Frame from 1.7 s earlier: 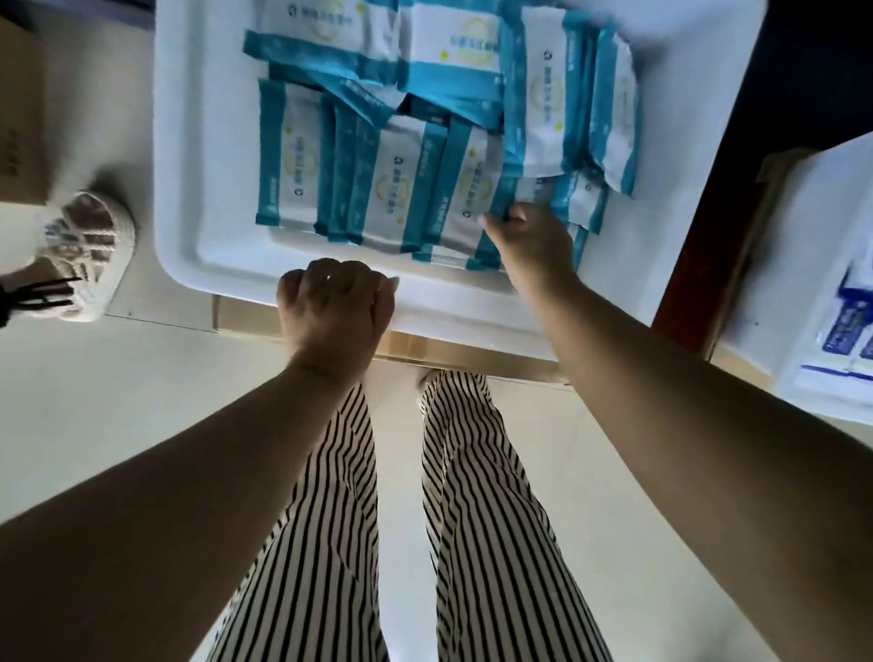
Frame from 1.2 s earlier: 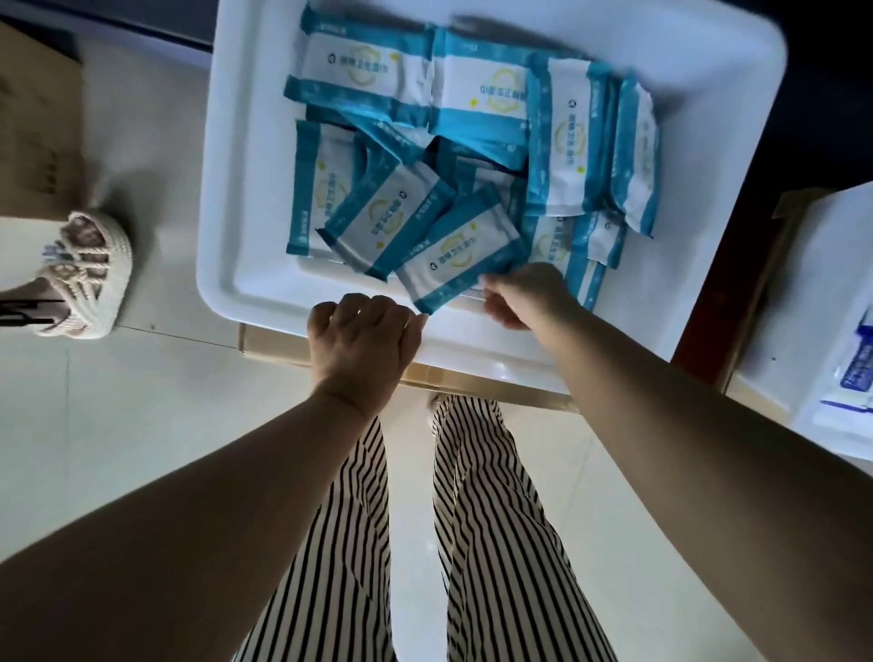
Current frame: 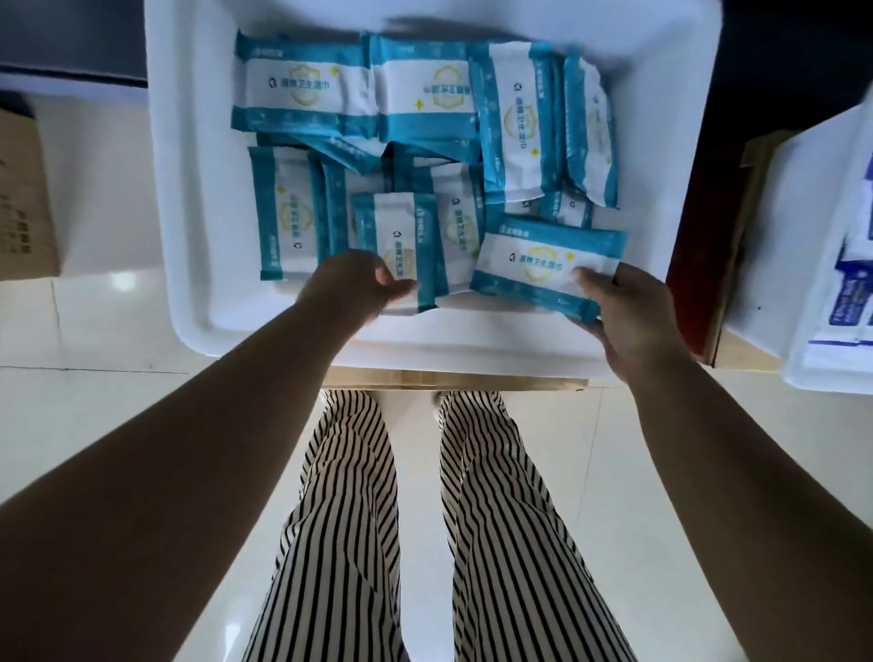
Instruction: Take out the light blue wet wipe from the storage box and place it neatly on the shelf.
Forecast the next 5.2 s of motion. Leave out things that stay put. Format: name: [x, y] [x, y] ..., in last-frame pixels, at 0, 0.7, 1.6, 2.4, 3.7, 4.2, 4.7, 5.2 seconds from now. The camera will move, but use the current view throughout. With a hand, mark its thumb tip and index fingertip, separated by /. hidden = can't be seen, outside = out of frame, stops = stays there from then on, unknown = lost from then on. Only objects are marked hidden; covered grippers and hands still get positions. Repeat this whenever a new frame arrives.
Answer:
light blue wet wipe pack: [398, 250] [396, 277] hidden hidden hidden hidden hidden hidden
left hand: [416, 280]/[387, 287] [391, 266]/[364, 245] unknown

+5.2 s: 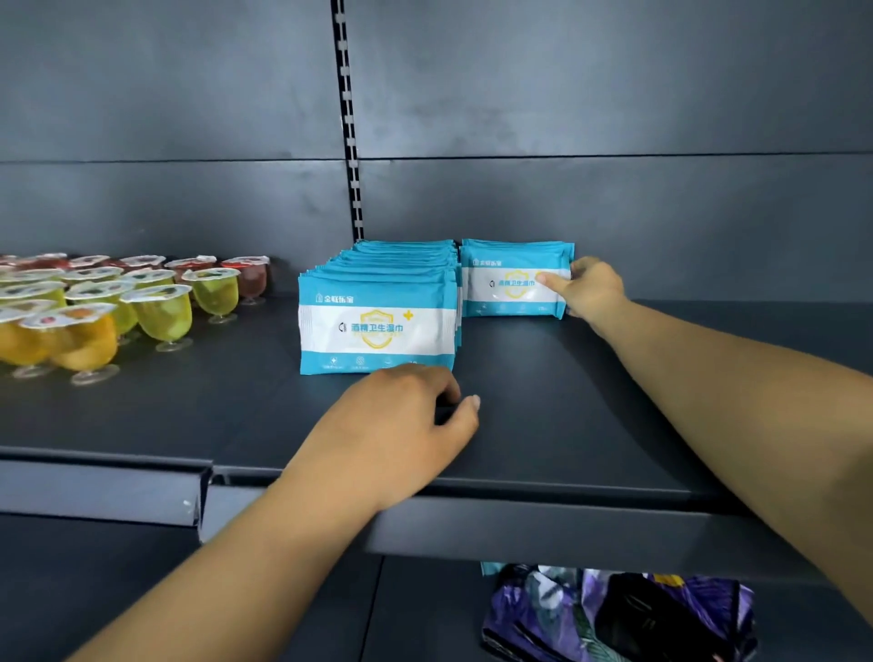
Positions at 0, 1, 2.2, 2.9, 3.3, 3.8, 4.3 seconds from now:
light blue wet wipe pack: [516, 283] [493, 275] stops
left hand: [482, 383]/[468, 388] outside outside outside outside outside outside
right hand: [537, 273]/[557, 278] outside outside outside outside outside outside

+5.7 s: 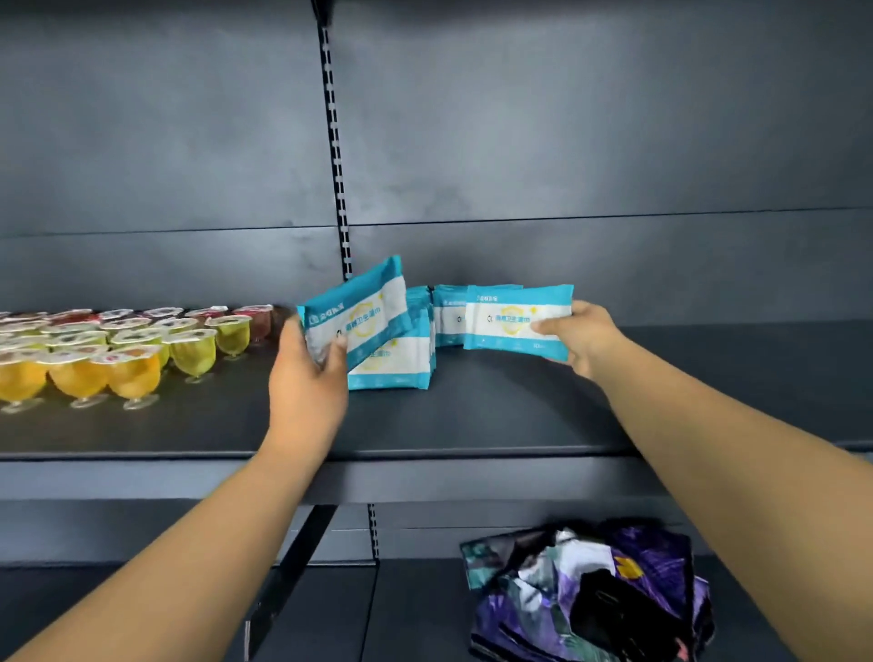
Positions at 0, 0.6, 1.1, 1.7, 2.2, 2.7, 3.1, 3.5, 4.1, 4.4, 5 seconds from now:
light blue wet wipe pack: [518, 321] [482, 320] [485, 301] hidden hidden hidden hidden hidden hidden hidden hidden
light blue wet wipe pack: [355, 314] [364, 333] [394, 343] [481, 316] [482, 323] stops
left hand: [335, 330]/[322, 313] [343, 338]/[333, 325] [373, 343]/[348, 309] [407, 370]/[398, 374] [408, 375]/[397, 392] [402, 372]/[388, 392] [528, 441]/[506, 436] outside outside outside outside
right hand: [526, 326]/[535, 310] [499, 323]/[508, 314] [418, 343]/[413, 324] [503, 315]/[508, 305] [501, 319]/[507, 316] [521, 317]/[536, 318] [590, 456]/[589, 439] outside outside outside outside

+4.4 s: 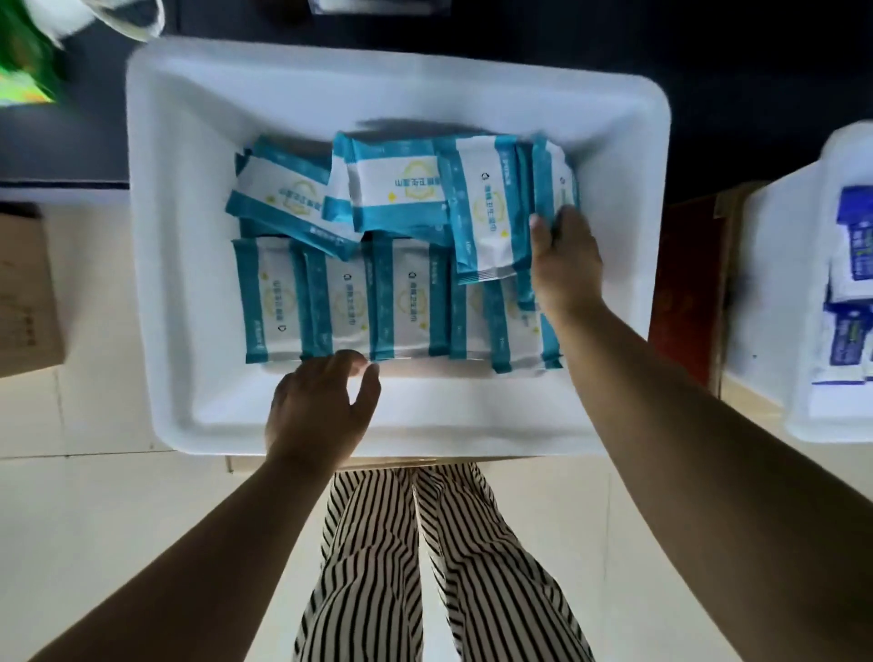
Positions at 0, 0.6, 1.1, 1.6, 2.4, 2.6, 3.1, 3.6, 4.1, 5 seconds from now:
light blue wet wipe pack: [555, 188] [527, 261] [578, 310] [572, 305] hidden hidden hidden hidden hidden hidden
light blue wet wipe pack: [484, 207] [484, 207] [484, 207] [471, 248] hidden hidden hidden hidden hidden hidden
left hand: [376, 369]/[359, 379] [375, 364]/[363, 365] [479, 183]/[449, 155] [462, 231]/[437, 182] unknown
right hand: [536, 214]/[548, 228] [511, 267]/[537, 273] [601, 316]/[603, 304] [592, 294]/[593, 294] unknown

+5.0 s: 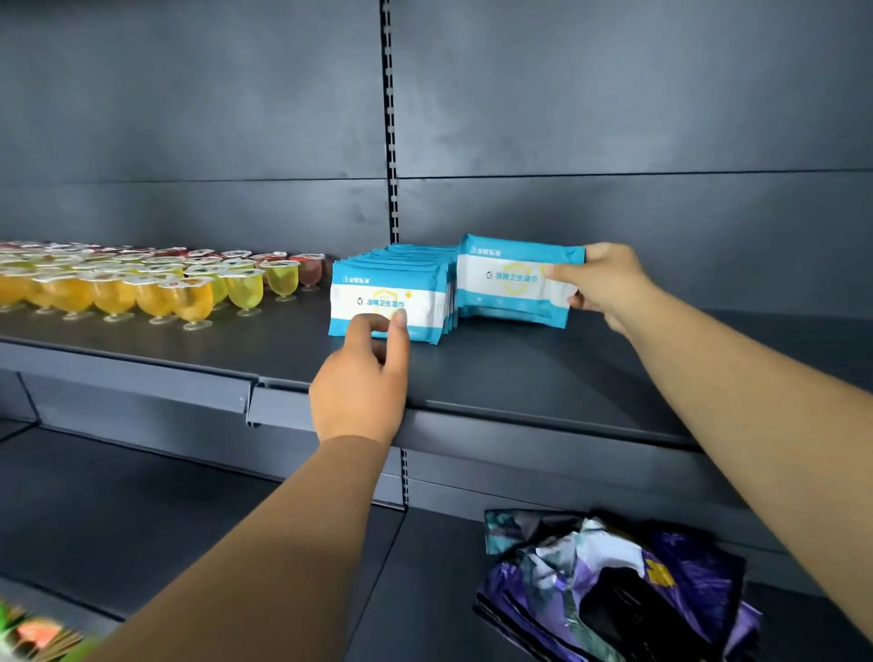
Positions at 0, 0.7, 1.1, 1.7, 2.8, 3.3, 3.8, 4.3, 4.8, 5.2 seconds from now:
left hand: [396, 306]/[390, 323] [406, 320]/[398, 352] [413, 314]/[406, 339] outside outside outside outside outside outside outside
right hand: [540, 267]/[549, 260] [526, 294]/[548, 282] [578, 343]/[600, 302] outside outside outside outside outside outside outside

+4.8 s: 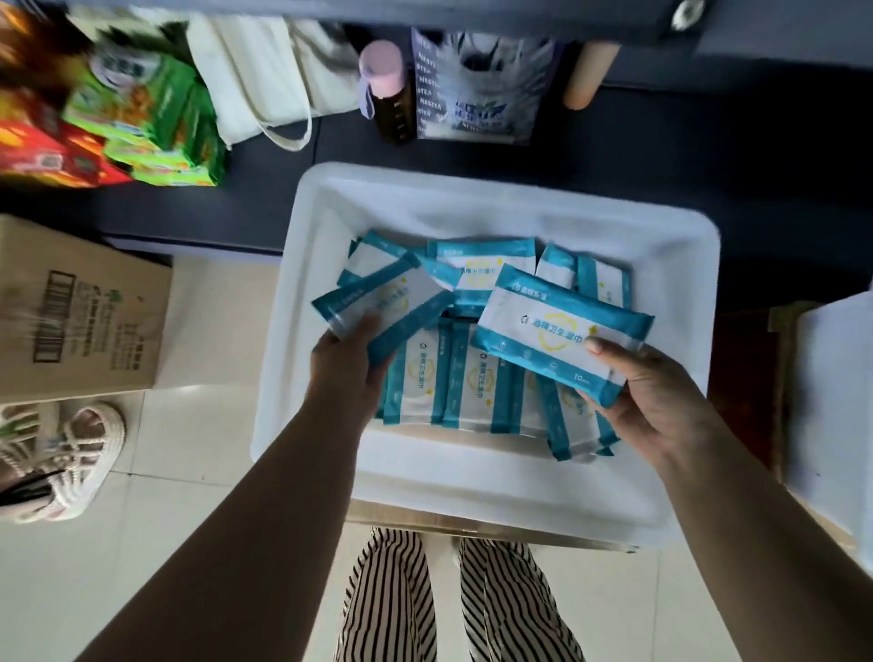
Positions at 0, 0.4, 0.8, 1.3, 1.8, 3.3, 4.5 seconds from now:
light blue wet wipe pack: [386, 304] [301, 75] hidden hidden hidden hidden hidden

